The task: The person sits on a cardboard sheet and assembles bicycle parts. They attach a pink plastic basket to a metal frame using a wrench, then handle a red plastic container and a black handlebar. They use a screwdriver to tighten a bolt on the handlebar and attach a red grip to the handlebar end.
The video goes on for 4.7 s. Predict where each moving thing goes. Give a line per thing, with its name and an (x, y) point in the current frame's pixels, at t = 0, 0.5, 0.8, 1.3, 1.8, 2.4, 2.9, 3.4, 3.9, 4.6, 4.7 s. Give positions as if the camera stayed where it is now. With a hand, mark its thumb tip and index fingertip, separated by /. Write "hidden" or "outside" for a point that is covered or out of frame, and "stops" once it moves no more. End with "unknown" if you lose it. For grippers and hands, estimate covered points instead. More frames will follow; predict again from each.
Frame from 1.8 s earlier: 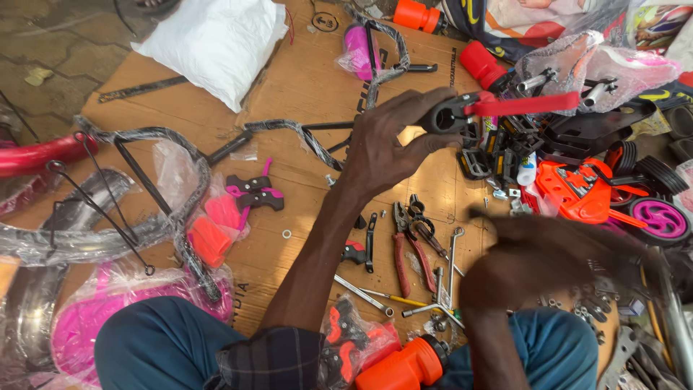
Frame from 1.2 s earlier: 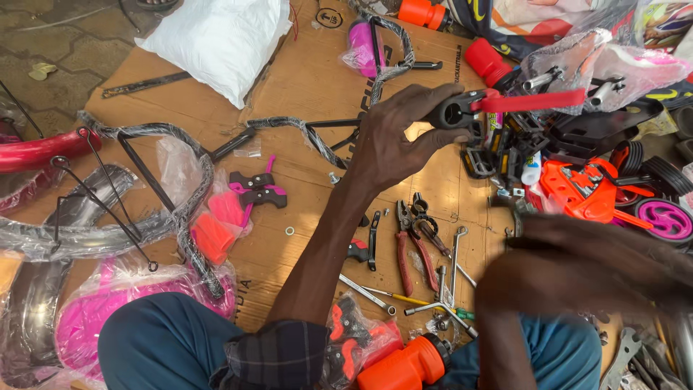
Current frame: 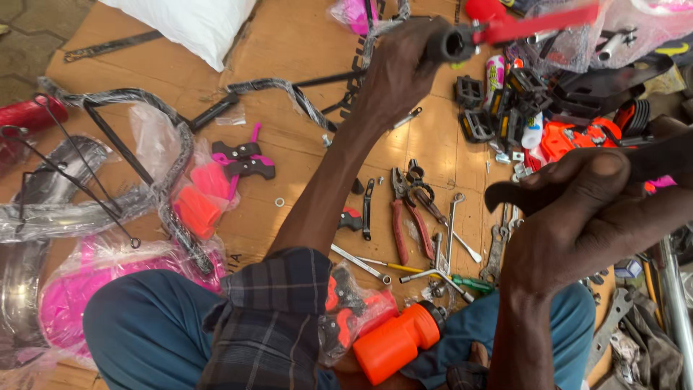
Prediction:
black handlebar with red brake lever: (346, 76) (338, 54) (338, 54) (337, 54) (336, 51) (337, 62) (346, 90) (349, 78) (328, 106) (306, 134) (287, 123)
large black open-ended wrench: (639, 165) (644, 138) (494, 77) (495, 63) (485, 61) (484, 60) (463, 221) (452, 216) (450, 196) stops
yellow screwdriver with green handle: (428, 273) (428, 273) (428, 273) (428, 273) (428, 273) (428, 273) (428, 273) (428, 273) (428, 273) (439, 224) (441, 221)
left hand: (442, 47)/(445, 34) (433, 42)/(427, 36) (437, 40)/(418, 28) (419, 41)/outside (415, 41)/outside (416, 42)/outside (437, 92)/outside (447, 62)/(422, 34) unknown
right hand: (603, 173)/(668, 149) (612, 133)/(602, 121) (483, 95)/(495, 99) (478, 78)/(485, 79) (468, 75)/(473, 79) (458, 80)/(466, 82) (459, 208)/(463, 198) (445, 217)/(445, 209) (391, 267)/(393, 261) (427, 237)/(437, 228) (426, 239)/(435, 232)

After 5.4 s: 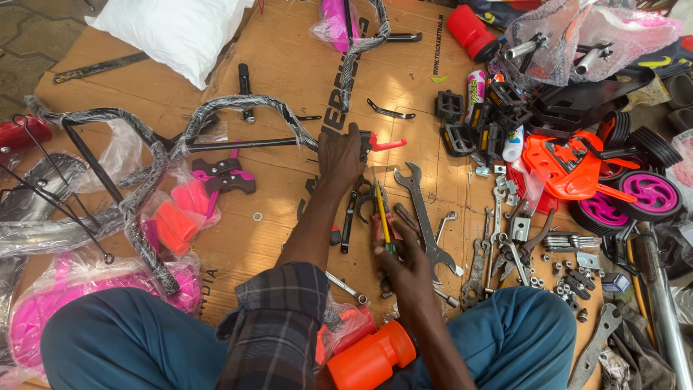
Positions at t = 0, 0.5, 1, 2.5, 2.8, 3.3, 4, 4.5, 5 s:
black handlebar with red brake lever: (245, 144) (245, 147) (243, 147) (245, 147) (243, 145) (236, 140) (298, 125) (256, 119) (265, 107)
large black open-ended wrench: (422, 217) (422, 217) (422, 217) (422, 217) (422, 217) (422, 217) (422, 224) (425, 234) (563, 117)
yellow screwdriver with green handle: (384, 225) (384, 219) (387, 221) (386, 216) (384, 202) (376, 266) (367, 276) stops
left hand: (358, 160)/(353, 141) (355, 158)/(353, 149) (356, 155)/(353, 148) (359, 155)/(354, 149) (357, 152)/(353, 147) (360, 157)/(347, 120) (434, 70)/(413, 45) (392, 85)/(371, 81) (369, 57)/(353, 37)
right hand: (380, 250)/(397, 225) (387, 243)/(387, 229) (397, 231)/(383, 222) (391, 230)/(380, 221) (385, 224)/(393, 203) (384, 281)/(389, 261) (416, 254)/(441, 239) (423, 254)/(435, 246) (509, 161)/(539, 142)

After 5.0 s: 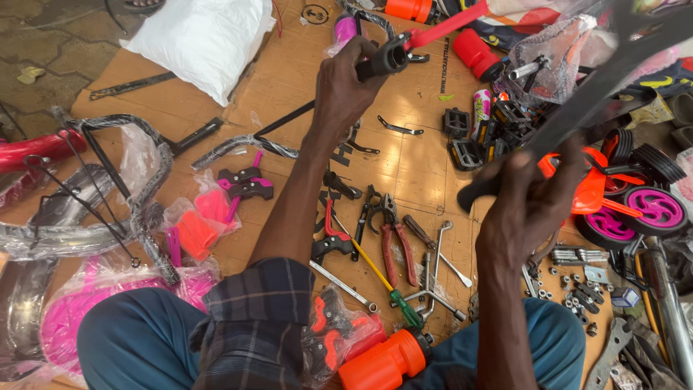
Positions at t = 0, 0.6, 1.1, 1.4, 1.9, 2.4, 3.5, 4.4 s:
black handlebar with red brake lever: (295, 115) (286, 124) (285, 126) (281, 123) (294, 124) (297, 122) (310, 139) (310, 139)
large black open-ended wrench: (568, 119) (521, 120) (445, 123) (372, 129) (422, 255) (416, 238) stops
small clear plastic grip bag: (365, 334) (365, 334) (365, 334) (365, 334) (365, 334) (365, 334) (374, 176) (366, 184)
left hand: (390, 71)/(377, 53) (364, 92)/(342, 53) (363, 103)/(343, 64) (371, 105)/(353, 68) (375, 85)/(358, 75) (366, 93)/(353, 100) (370, 173)/(368, 166) (372, 196)/(364, 203)
right hand: (520, 160)/(548, 143) (446, 138)/(477, 120) (403, 147)/(426, 127) (382, 158)/(396, 136) (431, 256)/(440, 250) (379, 337)/(378, 318) (386, 205)/(393, 194) (373, 201)/(378, 199)

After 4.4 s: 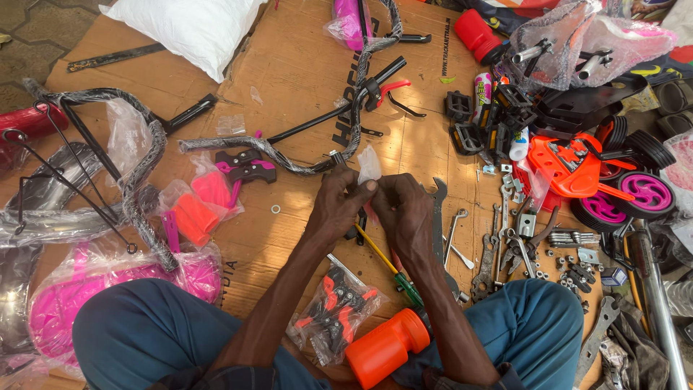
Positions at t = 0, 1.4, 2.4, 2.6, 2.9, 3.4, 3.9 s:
red rubber handlebar grip: hidden (391, 178) (353, 184) (309, 159) (376, 194) (431, 203) (446, 215)
red rubber handlebar grip: hidden (376, 201) (351, 207) (307, 180) (365, 215) (378, 228) (378, 228)
small clear plastic grip bag: (369, 173) (362, 184) (361, 208) (348, 315) (330, 359) stops
left hand: (377, 186)/(367, 193) (358, 196)/(359, 191) (338, 173)/(345, 168) (297, 155)/(296, 146) (368, 185)/(370, 175) (377, 108)/(355, 88) (360, 81)/(346, 68)
right hand: (378, 192)/(382, 189) (389, 197)/(383, 178) (376, 217)/(377, 217) (368, 284)/(361, 273) (373, 220)/(383, 187) (425, 208)/(426, 195) (448, 199)/(434, 193)

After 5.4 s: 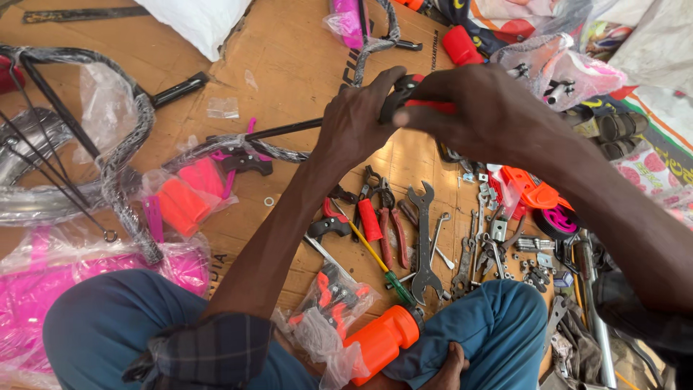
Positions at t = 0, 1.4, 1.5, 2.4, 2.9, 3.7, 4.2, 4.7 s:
black handlebar with red brake lever: (303, 126) (296, 123) (293, 125) (291, 124) (293, 123) (313, 138) (373, 120) (381, 154)
large black open-ended wrench: (423, 241) (428, 230) (445, 212) (551, 165) (457, 144) (412, 240) stops
red rubber handlebar grip: (431, 107) (413, 112) (410, 111) (418, 106) (401, 104) (426, 105) (459, 58) (374, 35)
left hand: (406, 114)/(397, 69) (378, 97)/(383, 54) (378, 96)/(381, 56) (381, 101)/(378, 55) (378, 98)/(379, 56) (390, 110)/(392, 83) (433, 75)/(380, 66) (294, 83)/(263, 83)
right hand: (407, 110)/(417, 105) (419, 243)/(428, 238) (428, 223)/(435, 219) (515, 164)/(492, 150) (450, 151)/(453, 159) (402, 240)/(412, 238) (409, 246)/(381, 231) (439, 258)/(428, 221)

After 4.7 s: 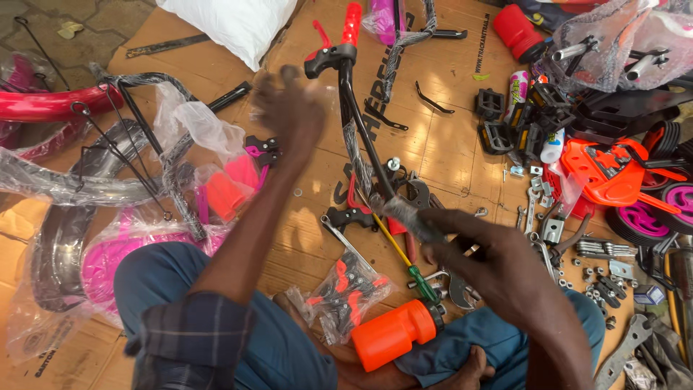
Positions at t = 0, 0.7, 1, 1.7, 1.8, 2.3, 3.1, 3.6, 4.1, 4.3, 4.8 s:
black handlebar with red brake lever: (366, 141) (404, 101) (407, 100) (364, 109) (356, 110) (364, 91) (358, 88) stops
red rubber handlebar grip: (352, 25) (386, 22) (389, 27) (342, 50) (332, 53) (337, 56) (332, 53) (326, 57) (319, 63) stops
small clear plastic grip bag: (200, 125) (182, 208) hidden hidden hidden hidden hidden hidden hidden hidden hidden
loose black and red brake lever: (352, 213) (352, 213) (352, 213) (352, 213) (352, 213) (348, 207) (317, 166) stops
left hand: (312, 83)/(287, 86) (143, 219)/(146, 208) (115, 287)/(117, 282) (222, 242)/(212, 221) (332, 197)/(309, 143) (445, 85)/(421, 78) (411, 81)/(390, 83) (411, 82)/(388, 84) (417, 60)/(392, 79) (417, 59)/(392, 80) (426, 73)/(397, 80)
right hand: (430, 247)/(426, 209) (475, 164)/(471, 144) (474, 156)/(471, 138) (430, 126)/(439, 129) (448, 94)/(443, 101) (343, 227)/(339, 207) (464, 64)/(458, 76) (397, 144)/(395, 139) (450, 79)/(445, 82) (444, 82)/(437, 89) (428, 89)/(452, 40)

